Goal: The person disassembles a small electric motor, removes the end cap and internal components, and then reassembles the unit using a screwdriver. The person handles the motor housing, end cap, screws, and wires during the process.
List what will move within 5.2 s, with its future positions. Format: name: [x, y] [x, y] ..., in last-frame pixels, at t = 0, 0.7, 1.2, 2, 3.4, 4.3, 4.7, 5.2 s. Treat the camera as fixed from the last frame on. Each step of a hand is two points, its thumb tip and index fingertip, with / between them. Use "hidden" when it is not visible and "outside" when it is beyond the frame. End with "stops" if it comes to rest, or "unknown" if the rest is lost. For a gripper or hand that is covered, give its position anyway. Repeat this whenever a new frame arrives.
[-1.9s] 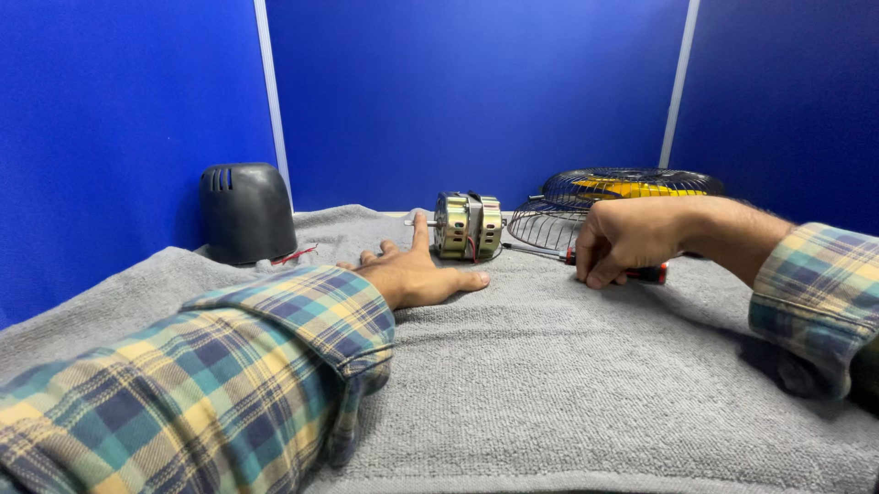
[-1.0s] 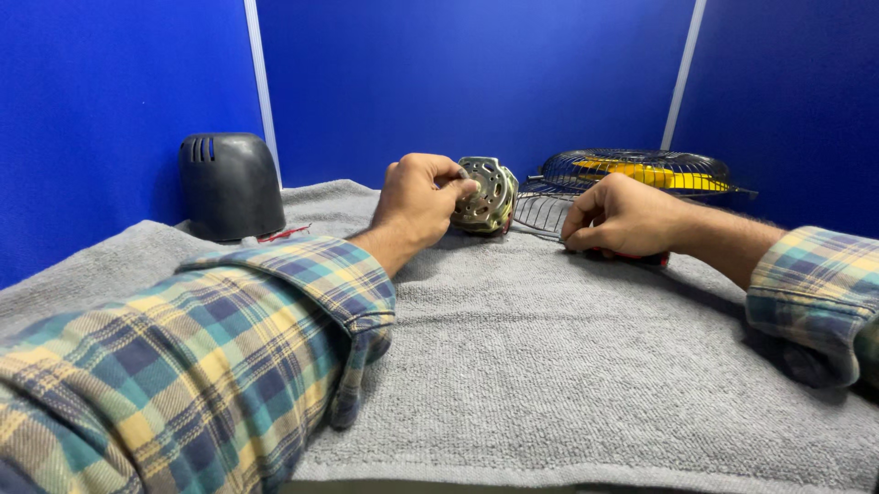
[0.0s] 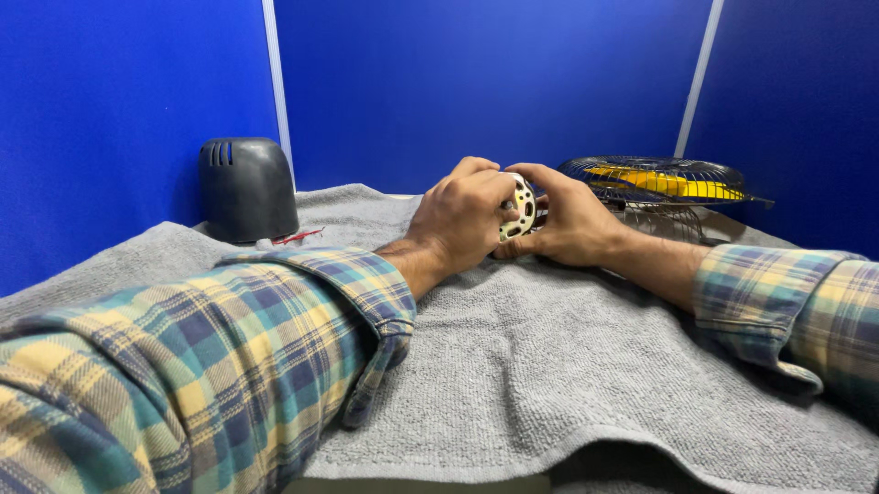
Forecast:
metal electric motor: [516, 209] [530, 172] [532, 167] [514, 180] [519, 212] [520, 215] [499, 211] [474, 217]
left hand: [510, 211]/[506, 202] [542, 224]/[479, 113] [537, 231]/[497, 144] [480, 198]/[493, 135] [493, 188]/[489, 160] [517, 198]/[510, 188] [464, 184]/[461, 174] [448, 187]/[446, 165]
right hand: [502, 257]/[508, 170] [512, 228]/[566, 153] [519, 217]/[572, 154] [522, 231]/[544, 142] [530, 187]/[542, 220] [560, 156]/[550, 230] [547, 176]/[535, 218] [521, 237]/[526, 257]

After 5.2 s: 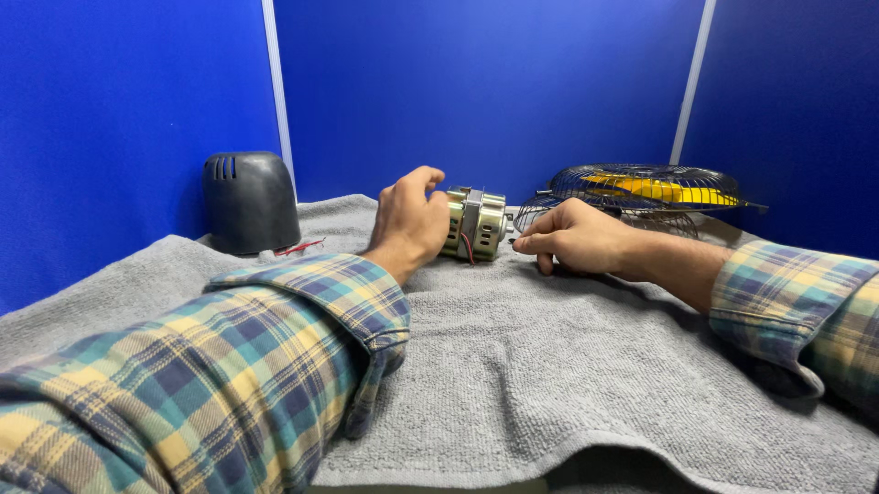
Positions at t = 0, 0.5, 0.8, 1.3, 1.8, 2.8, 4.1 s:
metal electric motor: [471, 225] [471, 224] [463, 226] [452, 219] [456, 222] [427, 218] [428, 226]
bent metal bracket: hidden hidden hidden [499, 220] [507, 230] [528, 256] [548, 264]
left hand: [444, 196]/[442, 174] [482, 237]/[455, 194] [485, 217]/[439, 199] [456, 184]/[419, 193] [451, 197]/[434, 198] [408, 183]/[399, 184] [404, 190]/[410, 197]
right hand: [518, 244]/[523, 264] [542, 256]/[538, 252] [541, 244]/[538, 242] [505, 229]/[490, 219] [481, 239]/[493, 232] [542, 264]/[537, 247] [488, 210]/[475, 210]

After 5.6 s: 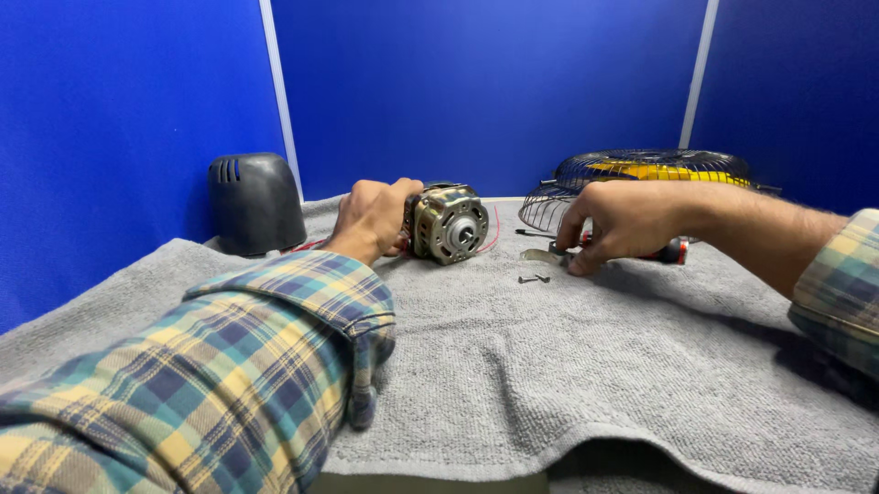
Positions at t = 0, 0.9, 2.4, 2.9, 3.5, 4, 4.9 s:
metal electric motor: [446, 224] [498, 227] [480, 215] stops
bent metal bracket: [545, 255] [539, 258] [520, 167] [541, 168] [498, 188] [492, 200] [496, 199]
left hand: [418, 178]/[412, 209] [507, 235]/[488, 193] [449, 176]/[442, 205] stops
right hand: [565, 270]/[563, 253] [558, 270]/[560, 265] [544, 171]/[537, 185] [557, 160]/[562, 171] [519, 184]/[512, 202] [509, 194]/[503, 211] [505, 192]/[504, 212]

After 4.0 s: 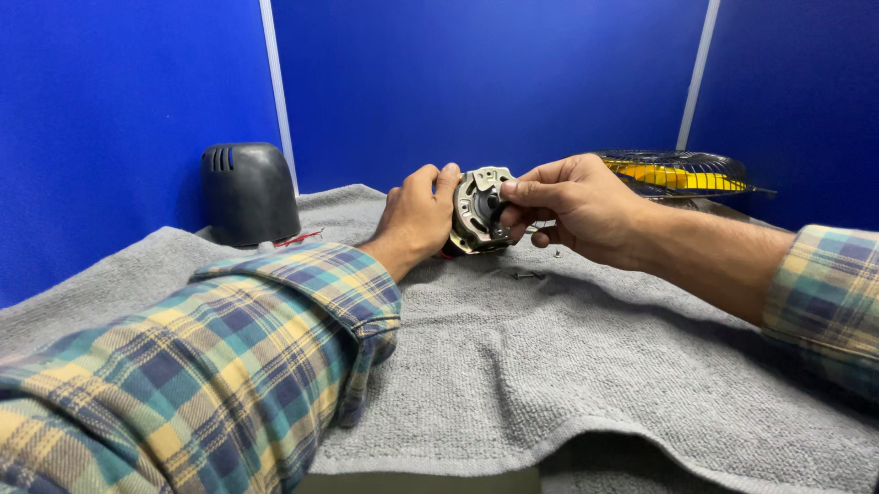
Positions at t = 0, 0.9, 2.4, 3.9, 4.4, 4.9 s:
small dark screw: [538, 276] [538, 276] [538, 276] [538, 276] [535, 276] [515, 217]
left hand: [453, 165]/[446, 192] [449, 166]/[444, 197] [494, 236]/[496, 159] stops
right hand: [512, 184]/[505, 201] [508, 182]/[506, 202] [510, 180]/[508, 193] [518, 185]/[516, 183] [541, 270]/[539, 265] [526, 220]/[518, 220]

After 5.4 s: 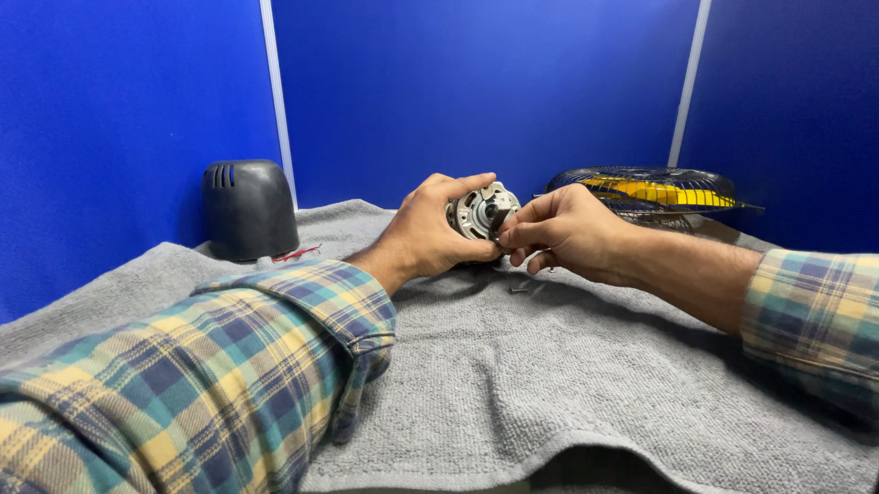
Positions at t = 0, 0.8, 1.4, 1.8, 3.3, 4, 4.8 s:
bent metal bracket: [501, 203] [501, 201] [498, 200] [530, 183] [535, 187] [497, 171] [477, 183]
left hand: [491, 256]/[491, 177] [487, 260]/[488, 177] [488, 259]/[482, 157] [487, 259]/[470, 151] [495, 258]/[478, 178] [503, 257]/[485, 202] [507, 260]/[485, 205]
right hand: [506, 237]/[504, 240] [503, 235]/[502, 241] [508, 223]/[509, 232] [529, 198]/[528, 202] [529, 210]/[526, 211] [501, 220]/[499, 212] [497, 221]/[501, 220]

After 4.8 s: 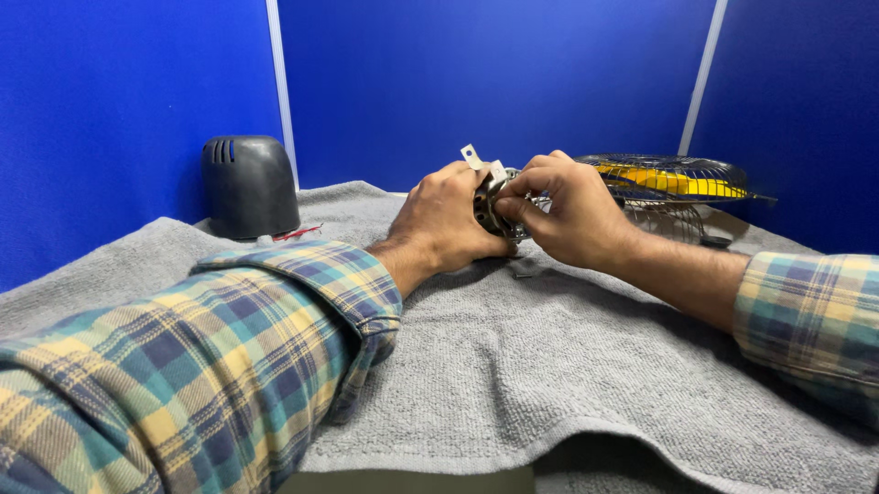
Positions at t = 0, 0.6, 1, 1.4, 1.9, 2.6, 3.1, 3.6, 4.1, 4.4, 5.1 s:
bent metal bracket: [483, 166] [485, 171] [488, 173] [487, 213] [504, 233] [509, 207] [523, 171] [505, 163] [508, 207] [538, 214] [542, 220]
right hand: [503, 206]/[507, 205] [500, 208]/[506, 204] [507, 208]/[513, 199] [505, 216]/[503, 197] [511, 213]/[505, 208] [520, 203]/[517, 205] [529, 187]/[526, 191] [523, 179]/[524, 181] [515, 183]/[522, 185] [520, 190]/[524, 192] [520, 189]/[525, 193]

